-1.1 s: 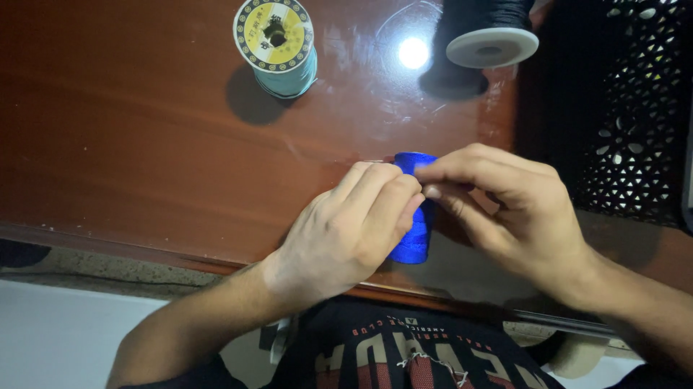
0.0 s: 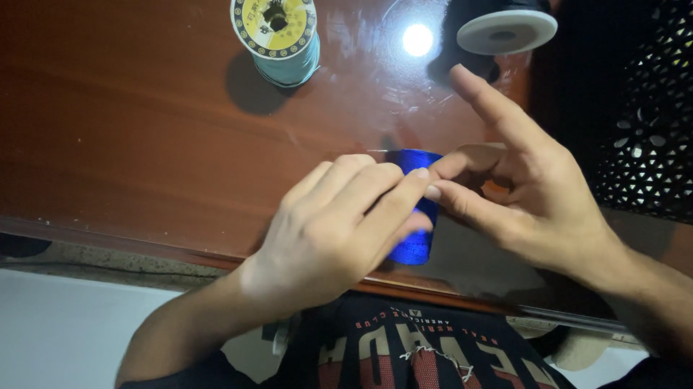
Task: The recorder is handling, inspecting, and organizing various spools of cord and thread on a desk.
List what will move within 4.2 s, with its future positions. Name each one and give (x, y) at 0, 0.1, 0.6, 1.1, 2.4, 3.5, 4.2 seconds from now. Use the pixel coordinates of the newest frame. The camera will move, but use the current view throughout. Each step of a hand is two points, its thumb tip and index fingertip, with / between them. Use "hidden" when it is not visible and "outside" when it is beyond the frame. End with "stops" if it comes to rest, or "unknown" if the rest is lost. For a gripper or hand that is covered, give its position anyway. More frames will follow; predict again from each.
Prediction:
blue thread spool: (413, 207) (413, 205) (413, 187) (402, 190) (400, 9) outside outside
black cord spool with white ends: (500, 16) (500, 16) (500, 16) (500, 16) (500, 16) outside outside
teal cord spool with yellow label: (279, 39) (279, 39) (279, 39) (279, 39) (307, 28) (322, 16) (322, 16)
left hand: (416, 222)/(425, 171) (405, 218)/(422, 170) (403, 208)/(398, 188) (369, 170)/(370, 159) (292, 85)/outside (272, 37)/outside (280, 65)/outside
right hand: (439, 195)/(458, 71) (440, 192)/(459, 70) (440, 206)/(449, 91) (437, 221)/(419, 123) (406, 41)/outside outside (469, 73)/outside

